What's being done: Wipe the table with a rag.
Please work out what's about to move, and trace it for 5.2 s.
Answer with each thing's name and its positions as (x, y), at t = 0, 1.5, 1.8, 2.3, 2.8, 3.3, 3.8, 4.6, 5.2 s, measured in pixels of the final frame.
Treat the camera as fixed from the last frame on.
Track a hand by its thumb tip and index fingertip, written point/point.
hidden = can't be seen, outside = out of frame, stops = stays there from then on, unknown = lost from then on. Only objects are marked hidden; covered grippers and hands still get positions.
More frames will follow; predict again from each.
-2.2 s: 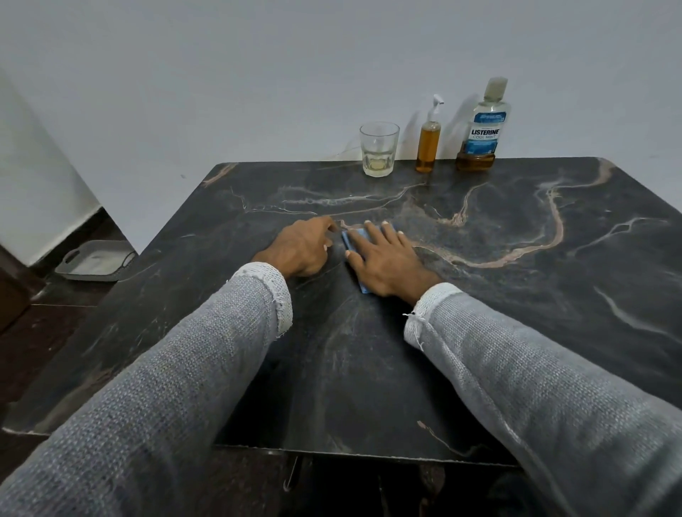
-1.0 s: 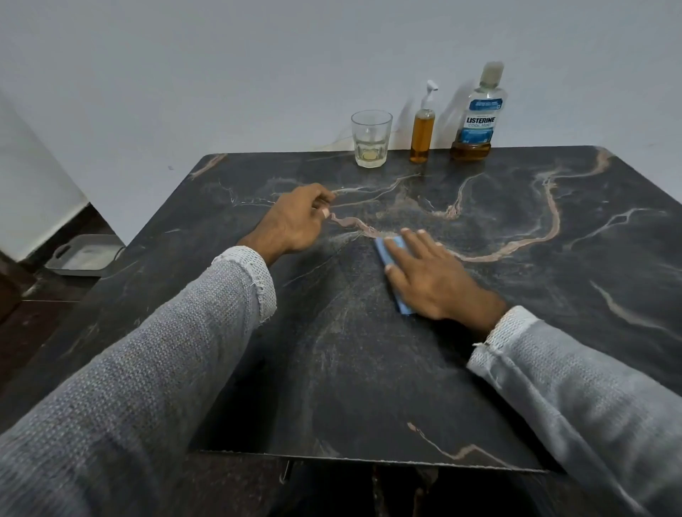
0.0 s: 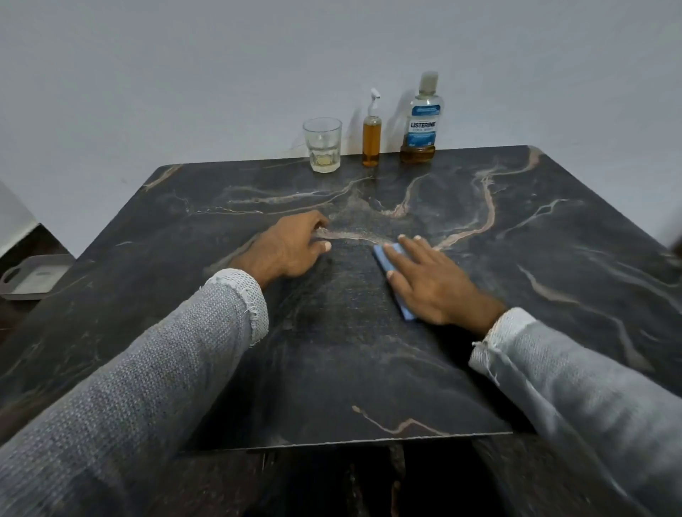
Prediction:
folded blue rag: (408, 278) (489, 233) (423, 214) (435, 199) (375, 231) (348, 194) (269, 256) (401, 247) (438, 257)
left hand: (329, 243)/(325, 221) (377, 259)/(368, 229) (368, 244)/(363, 221) (333, 204)/(337, 188) (286, 195)/(296, 182) (258, 194)/(271, 181) (249, 201)/(261, 186) (320, 247)/(316, 214) (334, 282)/(331, 243)
right hand: (391, 269)/(390, 242) (475, 223)/(479, 209) (402, 208)/(406, 193) (416, 192)/(423, 181) (356, 226)/(357, 207) (327, 190)/(335, 180) (243, 253)/(246, 232) (377, 239)/(384, 220) (421, 249)/(422, 229)

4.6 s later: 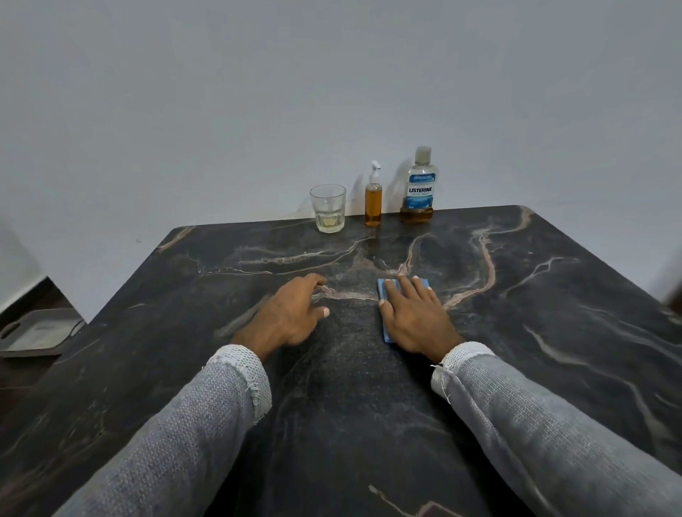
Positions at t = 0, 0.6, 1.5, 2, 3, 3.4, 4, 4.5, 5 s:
folded blue rag: (407, 307) (444, 317) (457, 297) (398, 331) (355, 307) (397, 323) (362, 272) (339, 300) (296, 257)
left hand: (328, 309)/(324, 277) (343, 344)/(338, 303) (378, 342)/(364, 291) (345, 303)/(346, 275) (284, 300)/(282, 273) (319, 309)/(311, 278) (321, 317)/(314, 270) (290, 293)/(288, 262) (278, 290)/(277, 259)
right hand: (383, 300)/(389, 280) (426, 310)/(426, 289) (440, 291)/(440, 273) (373, 329)/(375, 301) (335, 301)/(337, 284) (381, 317)/(380, 296) (344, 266)/(350, 257) (322, 308)/(333, 279) (277, 262)/(288, 245)

